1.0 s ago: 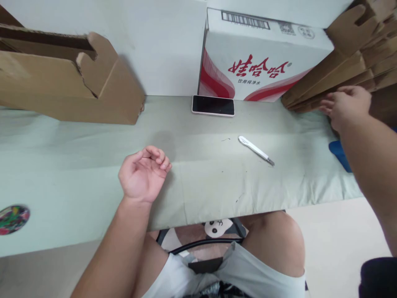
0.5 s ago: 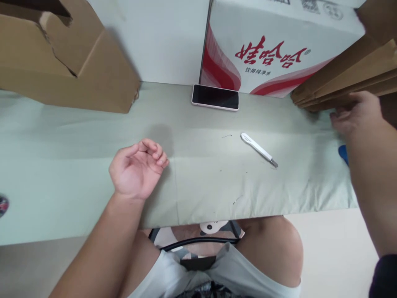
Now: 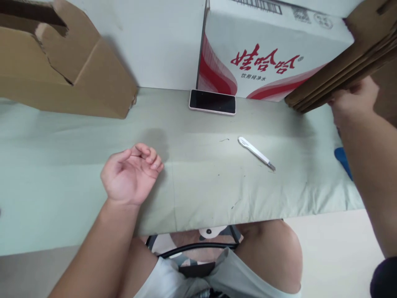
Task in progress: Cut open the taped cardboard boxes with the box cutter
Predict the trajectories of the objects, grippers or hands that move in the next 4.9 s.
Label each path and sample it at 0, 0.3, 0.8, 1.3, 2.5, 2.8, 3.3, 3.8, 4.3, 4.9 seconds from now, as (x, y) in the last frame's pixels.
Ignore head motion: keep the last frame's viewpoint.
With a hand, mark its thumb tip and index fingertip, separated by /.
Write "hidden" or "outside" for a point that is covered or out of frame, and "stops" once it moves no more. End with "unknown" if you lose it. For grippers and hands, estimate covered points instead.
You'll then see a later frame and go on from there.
small taped brown cardboard box: (65, 68) (65, 68) (65, 68) (65, 68) (191, 161) (189, 156) (193, 157) (205, 162) (205, 159) (192, 155)
stack of flattened cardboard boxes: (350, 62) (352, 59) outside outside outside outside hidden hidden hidden hidden
left hand: (132, 149)/(143, 156) (129, 150)/(143, 156) (92, 160)/(106, 167) outside (12, 195)/(100, 156) (18, 185)/(106, 151) outside/(147, 177) (58, 166)/(139, 188) (72, 193)/(140, 190) (80, 204)/(143, 192)
right hand: (329, 94)/(333, 75) (317, 101)/(324, 86) (295, 131)/(287, 116) (74, 97)/(47, 71) unknown

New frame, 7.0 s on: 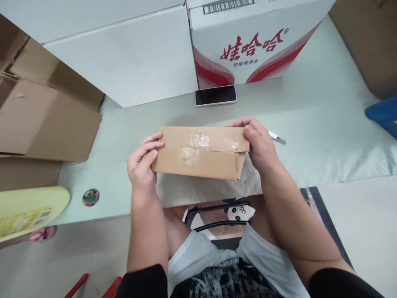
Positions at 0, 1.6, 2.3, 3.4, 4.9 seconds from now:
small taped brown cardboard box: (200, 151) (213, 140) (199, 149) (198, 150) (196, 152)
white box cutter: (275, 137) (275, 137) (259, 130) (273, 153) (242, 167)
left hand: (157, 150)/(161, 146) (185, 153)/(193, 174) (182, 160)/(187, 143) (185, 160)/(194, 142) (185, 160)/(192, 142)
right hand: (240, 126)/(233, 129) (237, 139)/(227, 110) (247, 130)/(251, 118) (259, 145)/(232, 148) (209, 153)/(210, 152)

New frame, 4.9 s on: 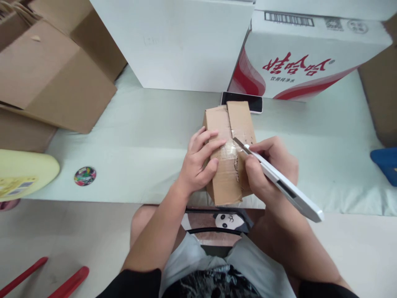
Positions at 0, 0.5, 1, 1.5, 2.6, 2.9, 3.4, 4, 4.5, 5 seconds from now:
small taped brown cardboard box: (230, 154) (229, 154) (229, 154) (229, 153) (229, 153) (229, 153) (229, 153) (229, 152) (232, 152) (206, 144)
white box cutter: (279, 180) (272, 178) (278, 180) (277, 179) (279, 182) (278, 183) hidden hidden (268, 129) (272, 138)
left hand: (217, 160)/(226, 143) (218, 159)/(226, 144) (218, 159)/(226, 143) (218, 160)/(225, 143) (218, 160)/(225, 143) (217, 159)/(225, 143) (218, 159)/(225, 143) (217, 158)/(224, 143) (215, 156)/(224, 142) (184, 140)/(187, 138)
right hand: (248, 158)/(250, 158) (245, 157)/(247, 157) (248, 156)/(249, 156) (247, 158)/(249, 158) (246, 160)/(250, 160) (245, 160)/(249, 160) (246, 159)/(249, 160) (269, 143)/(270, 137) (268, 136)/(270, 133) (248, 147)/(245, 149)

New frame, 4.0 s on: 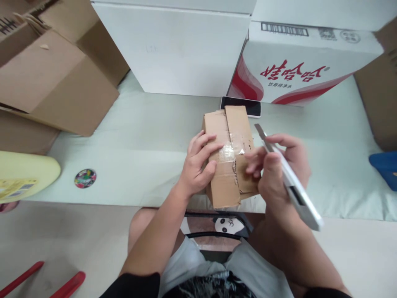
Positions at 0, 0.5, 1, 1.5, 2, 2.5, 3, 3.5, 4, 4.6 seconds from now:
small taped brown cardboard box: (228, 156) (231, 156) (206, 147) (205, 139) (211, 132) (215, 133) (220, 133) (220, 133) (220, 128) (218, 126)
white box cutter: (289, 177) (266, 133) (262, 144) stops
left hand: (216, 161)/(224, 146) (214, 159)/(223, 145) (184, 144)/(187, 142) (179, 141)/(181, 142) (181, 139)/(188, 136) (184, 138)/(189, 136) (199, 158)/(191, 131) (198, 157)/(190, 131) (193, 149)/(187, 128) (180, 140)/(176, 132)
right hand: (266, 148)/(268, 141) (267, 140)/(269, 136) (247, 151)/(244, 152) (234, 161)/(230, 151) (235, 179)/(234, 133) (234, 162)/(244, 129) (238, 158)/(246, 132) (237, 158)/(245, 132) (234, 156)/(245, 131) (233, 157)/(243, 133)

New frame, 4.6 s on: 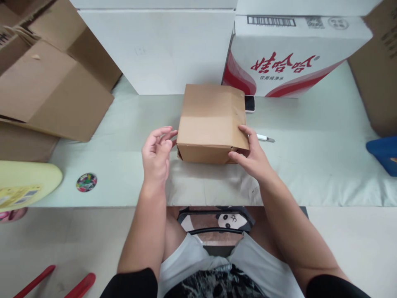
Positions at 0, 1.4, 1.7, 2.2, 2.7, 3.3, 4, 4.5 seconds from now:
small taped brown cardboard box: (211, 123) (203, 111) (198, 109) (196, 113) (185, 113) (205, 126) (214, 141) (213, 141)
white box cutter: (261, 137) (261, 137) (261, 137) (261, 137) (261, 137) (261, 137) (253, 136) (250, 136)
left hand: (173, 140)/(169, 132) (203, 186)/(201, 144) (194, 187)/(191, 143) (179, 176)/(186, 141) (155, 168)/(174, 143) (190, 158)/(198, 141) (196, 157)/(205, 162) (195, 156)/(204, 162)
right hand: (227, 153)/(236, 129) (235, 139)/(221, 136) (230, 145)/(214, 139) (227, 150)/(208, 142) (232, 147)/(205, 147) (228, 155)/(216, 148) (250, 144)/(253, 131) (253, 132)/(256, 125)

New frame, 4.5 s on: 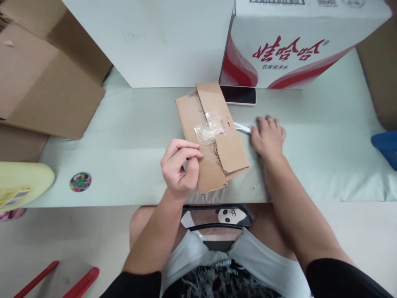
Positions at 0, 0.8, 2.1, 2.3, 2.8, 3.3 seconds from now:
small taped brown cardboard box: (212, 137) (216, 138) (225, 155) (222, 156) (219, 155) (222, 152)
white box cutter: (251, 131) (332, 135) (284, 180) (271, 184) (258, 191) (272, 195)
left hand: (192, 153)/(203, 160) (199, 158)/(208, 164) (227, 177)/(233, 159) (225, 178)/(230, 160) (222, 177)/(230, 160) (226, 174)/(230, 160)
right hand: (254, 127)/(256, 119) (309, 115)/(312, 127) (243, 160)/(248, 159) (238, 164)/(242, 165) (232, 166)/(237, 171) (238, 171)/(245, 171)

